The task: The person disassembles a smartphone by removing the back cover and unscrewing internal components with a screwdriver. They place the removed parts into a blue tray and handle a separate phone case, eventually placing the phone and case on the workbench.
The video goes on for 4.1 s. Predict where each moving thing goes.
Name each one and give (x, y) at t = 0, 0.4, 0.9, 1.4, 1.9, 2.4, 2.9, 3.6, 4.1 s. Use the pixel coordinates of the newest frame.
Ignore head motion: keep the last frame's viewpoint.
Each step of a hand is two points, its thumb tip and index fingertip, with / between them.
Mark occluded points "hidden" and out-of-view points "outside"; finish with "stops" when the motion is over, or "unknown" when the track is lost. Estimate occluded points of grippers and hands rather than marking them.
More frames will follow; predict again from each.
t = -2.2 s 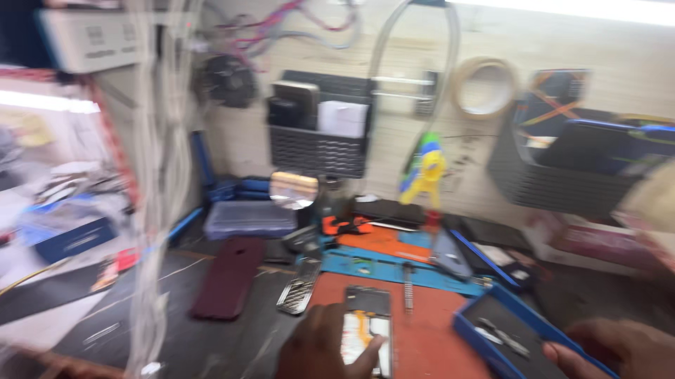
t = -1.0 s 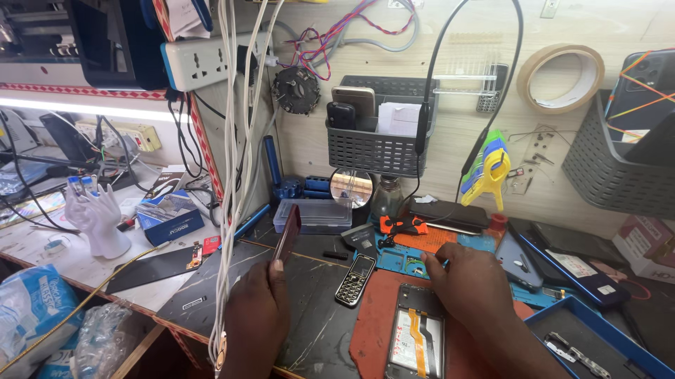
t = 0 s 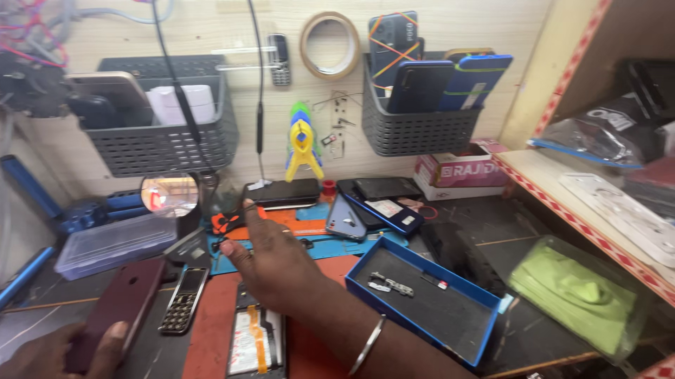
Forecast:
maroon phone case: (118, 311) (120, 304) (128, 302) (130, 306) (131, 307) (130, 304) (135, 306) (129, 306) (124, 307)
dark blue phone back cover: hidden hidden hidden hidden (444, 258) (444, 258) (417, 247) (447, 211) (446, 208)
black Vivo phone: (459, 253) (459, 253) (463, 251) (467, 250) (476, 230) (473, 242) (476, 245) (480, 250) (480, 250)
left hand: (118, 333)/(75, 328) (116, 325)/(85, 330) (137, 320)/(108, 325) (139, 325)/(110, 329) (142, 327)/(113, 328) (139, 328)/(109, 328) (134, 333)/(104, 329) unknown
right hand: (226, 248)/(250, 208) (223, 245)/(251, 262) (428, 253)/(469, 236) (446, 245)/(466, 238) (485, 215)/(479, 199) (463, 230)/(482, 218) (423, 265)/(433, 260) (465, 192)/(466, 173) (473, 192)/(475, 171)

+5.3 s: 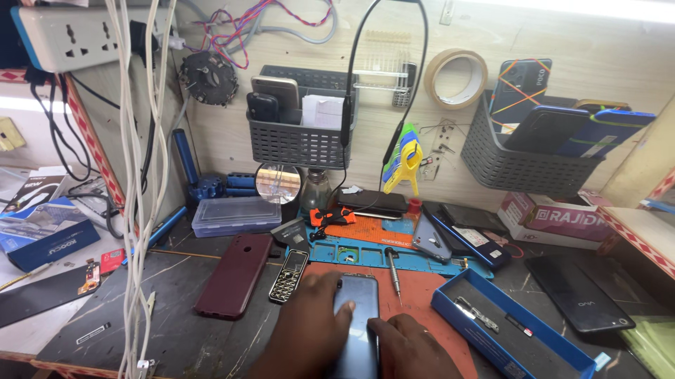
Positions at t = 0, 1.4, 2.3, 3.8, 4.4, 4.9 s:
Samsung smartphone: (355, 326) (347, 269) (330, 243) (312, 242) (321, 256) (333, 271)
dark blue phone back cover: (355, 326) (349, 266) (334, 241) hidden hidden hidden
left hand: (350, 306)/(334, 280) (330, 207)/(343, 228) (294, 189)/(328, 203) (307, 197)/(320, 202) (331, 212)/(344, 209) (350, 227)/(358, 222)
right hand: (384, 353)/(372, 321) (363, 254)/(360, 267) (354, 274)/(360, 299) (340, 285)/(365, 304) (341, 281)/(371, 301) (356, 270)/(379, 293)

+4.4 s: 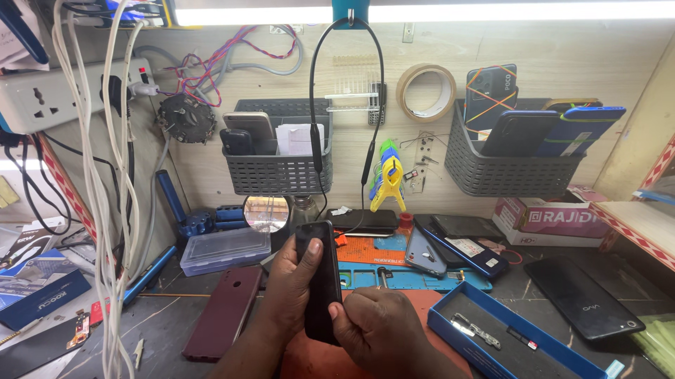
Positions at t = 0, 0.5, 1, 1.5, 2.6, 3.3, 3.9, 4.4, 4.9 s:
Samsung smartphone: (320, 282) (334, 296) (342, 304) (342, 303) (345, 269) (343, 272) (338, 263) (344, 273) (327, 286)
left hand: (315, 239)/(331, 234) (335, 252)/(346, 245) (345, 264)/(354, 258) (320, 257)/(339, 274) (338, 271)/(336, 255) (338, 269)/(337, 256) (318, 245)/(326, 249) (328, 265)/(333, 276) (332, 252)/(337, 281)
right hand: (332, 308)/(365, 326) (344, 296)/(371, 318) (353, 287)/(375, 309) (366, 278)/(373, 273) (365, 273)/(369, 262) (363, 269)/(367, 254) (364, 295)/(377, 227) (364, 277)/(380, 235) (410, 310)/(431, 249)

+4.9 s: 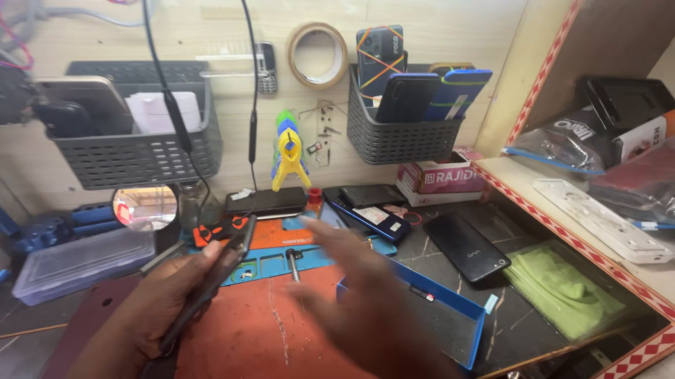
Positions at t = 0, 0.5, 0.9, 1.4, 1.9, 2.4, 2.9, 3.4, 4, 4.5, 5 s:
Samsung smartphone: (211, 284) (229, 285) (230, 288) (233, 285) (228, 280) (227, 279) (227, 279) (225, 278) (146, 248) (92, 251) (99, 257)
dark blue phone back cover: hidden hidden hidden hidden hidden hidden hidden hidden (146, 248) (92, 251) (99, 257)
blue cardboard tray: (438, 314) (400, 306) (391, 308) (380, 272) (367, 289) (397, 247) (388, 258) (393, 256) (409, 252) (535, 240) (478, 256)
small SIM card tray: (422, 294) (422, 294) (406, 289) (401, 307) hidden hidden hidden (399, 284) stops
small black and silver phone bracket: (375, 296) (375, 296) (362, 292) (354, 287) stops
left hand: (214, 244)/(225, 275) (228, 252)/(244, 277) (230, 254)/(247, 279) (229, 252)/(246, 281) (222, 247)/(241, 274) (221, 245)/(241, 270) (222, 244)/(241, 270) (218, 244)/(241, 266) (156, 230)/(179, 260) (127, 232)/(147, 252) (127, 234)/(151, 259)
right hand: (297, 297)/(316, 227) (460, 297)/(467, 289) (441, 300)/(451, 293) (432, 280)/(451, 275) (421, 303)/(433, 280) (448, 275)/(459, 259) (442, 280)/(455, 268) (445, 283)/(457, 268) (466, 277)/(456, 269) (616, 260)/(588, 256) (555, 247)/(532, 253)

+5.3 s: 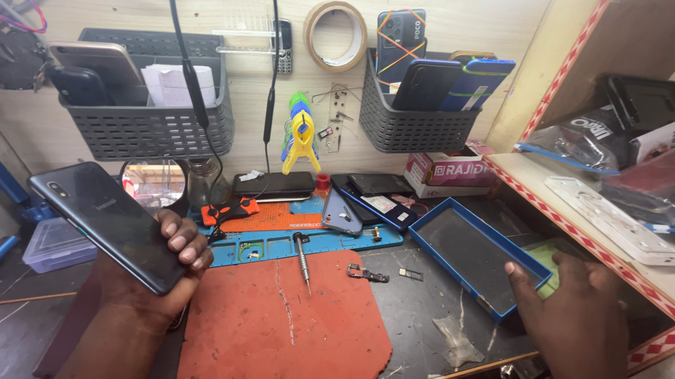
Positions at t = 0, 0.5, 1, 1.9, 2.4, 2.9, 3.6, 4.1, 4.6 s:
Samsung smartphone: (110, 226) (18, 246) (18, 234) (262, 285) (265, 281) (247, 275) (248, 279) (258, 271) (260, 244)
dark blue phone back cover: (110, 226) (18, 246) (18, 234) hidden hidden hidden hidden hidden hidden
blue cardboard tray: (479, 256) (448, 259) stops
small SIM card tray: (411, 274) hidden hidden (336, 183) (318, 206) (287, 244) (284, 247) hidden hidden
left hand: (139, 205)/(164, 231) (27, 221)/(80, 233) (32, 209)/(84, 222) (263, 259)/(229, 270) (268, 272)/(235, 259) (264, 277)/(215, 262) (264, 280)/(216, 267) (261, 271)/(213, 264) (237, 231)/(248, 233)
right hand: (513, 271)/(562, 259) (394, 278)/(396, 268) (403, 272)/(406, 272) (342, 178)/(334, 181) (304, 228)/(304, 230) (293, 246)/(292, 237) (287, 260)/(292, 244) (292, 272)/(286, 232) (283, 243)/(280, 250)

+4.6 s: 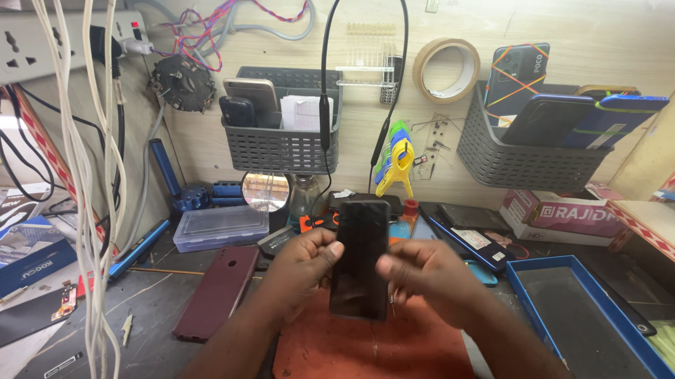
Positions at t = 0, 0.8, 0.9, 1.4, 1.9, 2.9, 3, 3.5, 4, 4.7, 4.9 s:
maroon phone case: (216, 293) (216, 293) (216, 293) (216, 293) (216, 293) (216, 293) (216, 293) (216, 293) (216, 293) (206, 269) (196, 270)
Samsung smartphone: (360, 260) (351, 262) (352, 274) (329, 260) (336, 271) (332, 269) (331, 271) (354, 301) (294, 314) (352, 336) (352, 336)
dark blue phone back cover: hidden hidden hidden hidden hidden hidden hidden (354, 301) (294, 314) (352, 336) (352, 336)
left hand: (340, 245)/(349, 248) (342, 240)/(360, 251) (356, 260)/(364, 255) (335, 241)/(349, 239) (345, 257)/(366, 259) (342, 252)/(360, 261) (341, 253)/(358, 261) (336, 295)/(356, 290) (278, 285)/(287, 299) (189, 283)/(190, 279) (163, 290)/(178, 275)
right hand: (383, 264)/(378, 270) (349, 306)/(371, 308) (342, 317)/(361, 311) (364, 289)/(383, 282) (401, 244)/(408, 243) (386, 263)/(390, 240) (387, 258)/(393, 236) (387, 272)/(384, 269) (393, 263)/(415, 232) (402, 248)/(400, 241) (417, 241)/(402, 237)

